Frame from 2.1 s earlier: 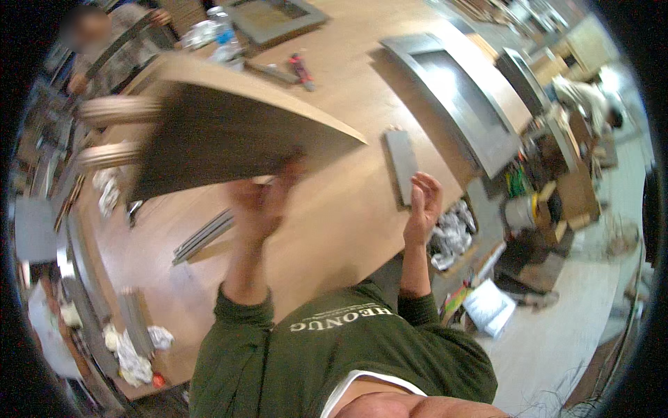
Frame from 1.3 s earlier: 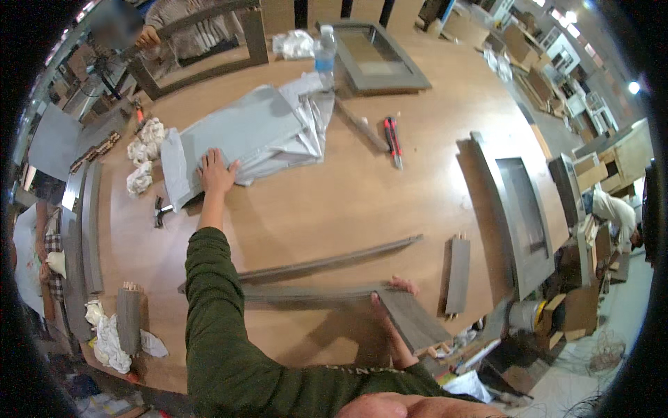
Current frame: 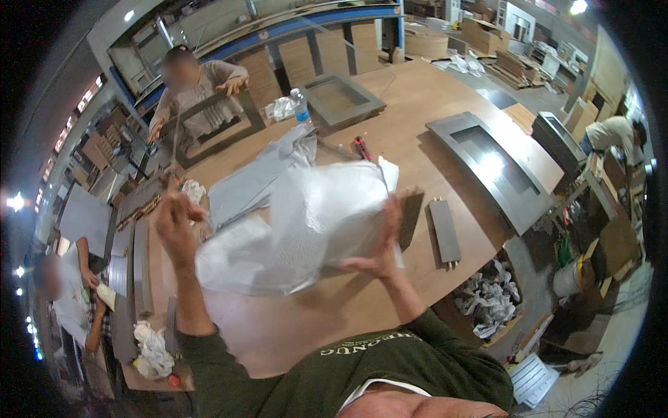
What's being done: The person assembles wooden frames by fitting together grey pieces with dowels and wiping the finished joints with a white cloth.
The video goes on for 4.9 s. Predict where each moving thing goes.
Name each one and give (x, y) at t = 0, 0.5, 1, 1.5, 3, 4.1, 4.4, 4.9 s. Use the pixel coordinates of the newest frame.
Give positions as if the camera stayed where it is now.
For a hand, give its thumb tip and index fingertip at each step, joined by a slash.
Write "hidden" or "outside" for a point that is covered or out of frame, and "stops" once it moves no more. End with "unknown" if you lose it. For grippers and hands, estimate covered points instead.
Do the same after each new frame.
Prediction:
grey wooden frame (L-shaped base assembly): (409, 214) (409, 214) (409, 214) (409, 214) (349, 254) (359, 233) (328, 231) (320, 234)
clear glass pane: (273, 141) (223, 165) (193, 181) (201, 197) (277, 233) (338, 221) (318, 228) (313, 230)
white paper sheet: (303, 225) (333, 303) (346, 305) (378, 314) hidden hidden hidden hidden
left hand: (179, 194)/(189, 205) (184, 265)/(197, 269) (195, 264)/(202, 267) (197, 270)/(208, 274) (196, 289)/(195, 293) (281, 235)/(275, 231) (273, 246)/(270, 237) (249, 254)/(245, 249)
right hand: (348, 264)/(394, 204) (352, 292)/(342, 292) (383, 338)/(373, 321) (409, 318)/(397, 321) (384, 225)/(407, 207) (397, 205)/(418, 190) (399, 198)/(430, 183) (406, 190)/(425, 178)

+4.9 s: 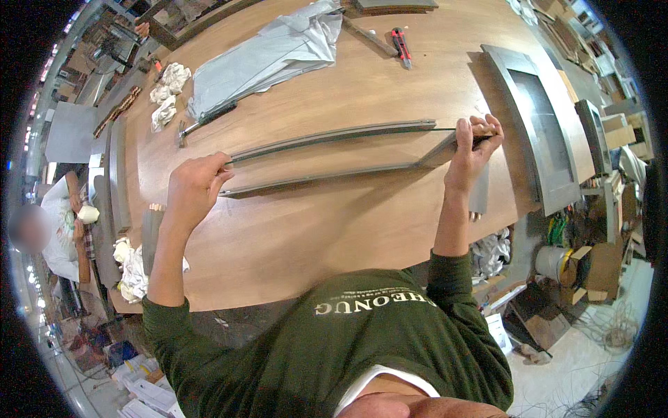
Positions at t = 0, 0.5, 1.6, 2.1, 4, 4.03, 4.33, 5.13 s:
grey wooden frame (L-shaped base assembly): (344, 176) (344, 177) (351, 179) (337, 178) (380, 175) (379, 174) (384, 176) (355, 181)
clear glass pane: (329, 155) (320, 165) (342, 153) (329, 147) (369, 152) (368, 152) (363, 163) (335, 165)
short grey rail with dowels: (480, 190) (480, 190) (483, 166) (379, 208) (244, 187) (243, 189) (244, 200) (222, 194)
left hand: (229, 173)/(222, 166) (236, 181)/(230, 171) (483, 228)/(495, 202) (364, 234)/(362, 204) (263, 195)/(245, 174) (263, 197)/(245, 174) (267, 191)/(229, 182) (246, 187)/(208, 179)
right hand: (462, 121)/(487, 115) (463, 127)/(492, 122) (448, 98)/(471, 105) (435, 96)/(456, 101) (509, 95)/(513, 96) (509, 95)/(513, 96) (519, 111)/(522, 108) (511, 121)/(508, 121)

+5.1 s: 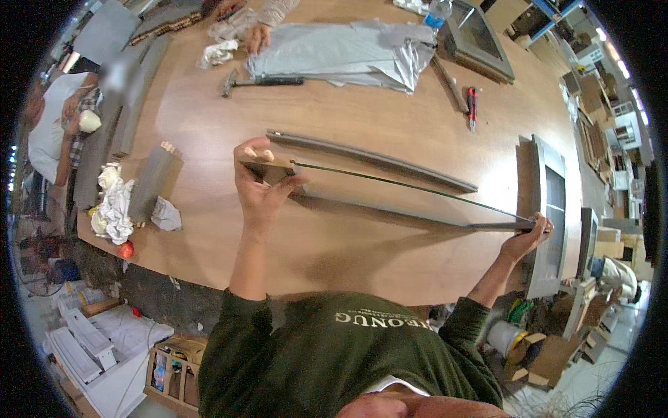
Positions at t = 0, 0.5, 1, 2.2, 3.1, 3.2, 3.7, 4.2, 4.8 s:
grey wooden frame (L-shaped base assembly): (397, 213) (401, 213) (407, 224) (443, 232) (418, 225) (412, 224) (418, 217) (414, 214) (432, 223)
clear glass pane: (402, 196) (405, 197) (417, 208) (462, 236) (455, 226) (453, 223) (456, 206) (453, 203) (465, 213)
short grey rail with dowels: (278, 173) (225, 176) (266, 188) (366, 227) (374, 208) (373, 201) (378, 190) (371, 184) (389, 192)
claw hammer with black handle: (261, 82) (261, 82) (261, 82) (247, 147) (235, 175) (232, 184) (232, 184) stops
left hand: (308, 179)/(268, 149) (248, 180)/(209, 153) (292, 203)/(258, 169) (252, 128)/(241, 125) (246, 204)/(229, 185) (243, 217)/(225, 196) (241, 217)/(227, 200) (241, 217)/(228, 202) (245, 218)/(232, 202)
right hand: (542, 218)/(538, 217) (577, 233)/(572, 218) (549, 232)/(543, 221) (550, 247)/(558, 243) (552, 244)/(553, 236) (552, 238)/(554, 230) (550, 223)/(557, 219) (549, 219)/(555, 217) (555, 226)/(563, 227)

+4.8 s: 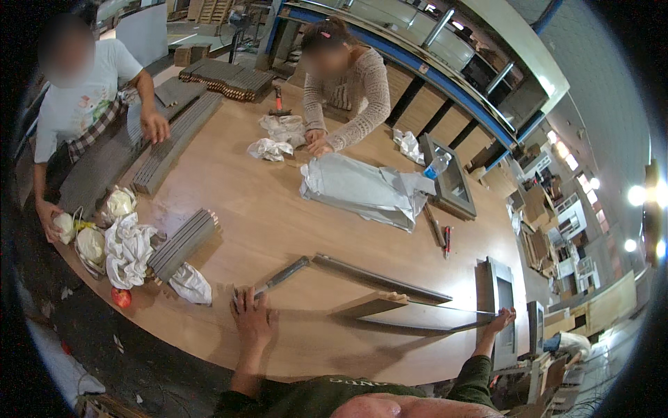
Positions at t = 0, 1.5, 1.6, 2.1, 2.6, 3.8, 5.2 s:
grey wooden frame (L-shaped base assembly): (407, 327) (399, 326) (396, 322) (406, 327) (425, 335) (398, 322) (450, 307)
clear glass pane: (433, 317) (406, 323) (403, 319) (410, 322) (429, 320) (408, 301) (448, 309)
short grey rail with dowels: (371, 305) (331, 310) (324, 307) (337, 315) (372, 317) (332, 300) (393, 318)
long grey grooved wooden bar: (384, 280) (383, 296) (372, 291) (342, 279) (436, 226) (466, 298) (465, 293)
left hand: (274, 313)/(263, 297) (344, 289)/(354, 282) (327, 292)/(336, 282) (268, 300)/(267, 282) (345, 260)/(349, 220) (424, 300)/(450, 278) (415, 296)/(425, 278)
right hand: (504, 309)/(510, 308) (500, 315)/(504, 313) (495, 312)/(501, 309) (495, 321)/(501, 319) (489, 315)/(503, 310) (481, 305)/(491, 301) (521, 266)/(518, 257)

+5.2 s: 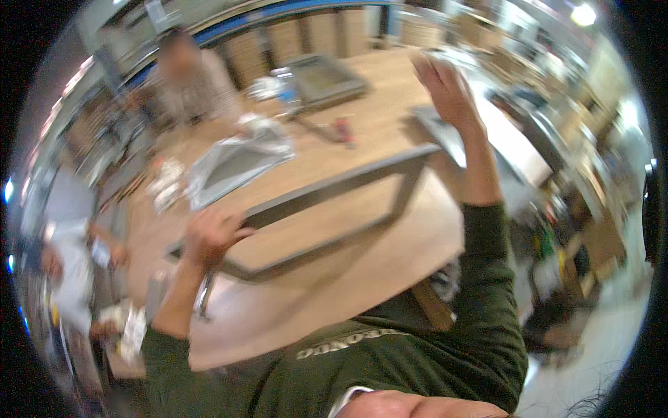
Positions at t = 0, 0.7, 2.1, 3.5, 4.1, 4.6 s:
grey wooden frame (L-shaped base assembly): (318, 214) (318, 219) (326, 211) (374, 208) (386, 174) (372, 207)
clear glass pane: (318, 217) (318, 219) (324, 218) (378, 210) (383, 182) (374, 214)
short grey rail with dowels: (228, 266) (259, 243) (266, 243) (242, 208) (242, 216) (242, 222)
long grey grooved wooden bar: (308, 193) (314, 185) (319, 189) (377, 184) (397, 141) (375, 187)
left hand: (250, 234)/(241, 215) (241, 234)/(221, 231) (244, 235)/(226, 236) (354, 184)/(339, 166) (343, 171)/(325, 141) (364, 205)/(344, 174)
right hand: (414, 100)/(407, 93) (261, 223)/(265, 201) (194, 228)/(184, 182) (423, 252)/(423, 245) (461, 173)/(478, 159) (434, 211)/(457, 186)

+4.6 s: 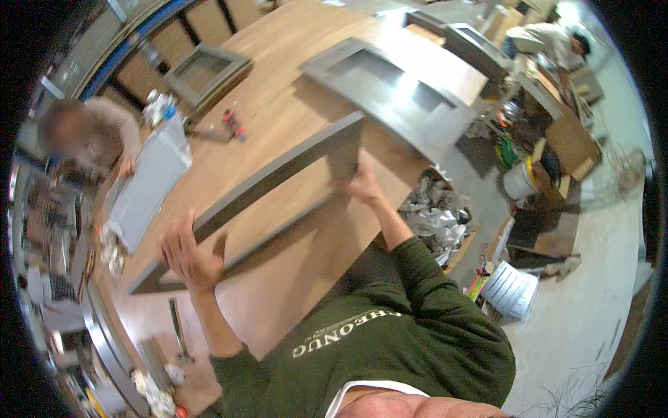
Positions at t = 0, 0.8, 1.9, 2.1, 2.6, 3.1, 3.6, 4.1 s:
grey wooden frame (L-shaped base assembly): (266, 204) (384, 112) (386, 90) stops
clear glass pane: (271, 209) (385, 109) (389, 86) (389, 86) (389, 86) (389, 86) hidden hidden
short grey rail with dowels: (162, 282) (284, 55) (325, 58) (325, 58) (325, 58) hidden hidden hidden
long grey grooved wooden bar: (256, 185) (362, 155) (370, 110) (370, 110) (370, 110) hidden hidden hidden
left hand: (228, 235)/(191, 217) (327, 131)/(326, 126) (331, 289)/(305, 273) (337, 280)/(295, 254) (258, 411)/(209, 384) (293, 399)/(290, 401) (334, 372)/(332, 376) (330, 373)/(332, 377)
right hand: (329, 183)/(348, 141) (482, 178)/(492, 170) (368, 201)/(370, 191) (326, 247)/(316, 230) (259, 372)/(236, 362) (305, 413)/(293, 405) (281, 368)/(270, 357) (244, 338)/(238, 325)

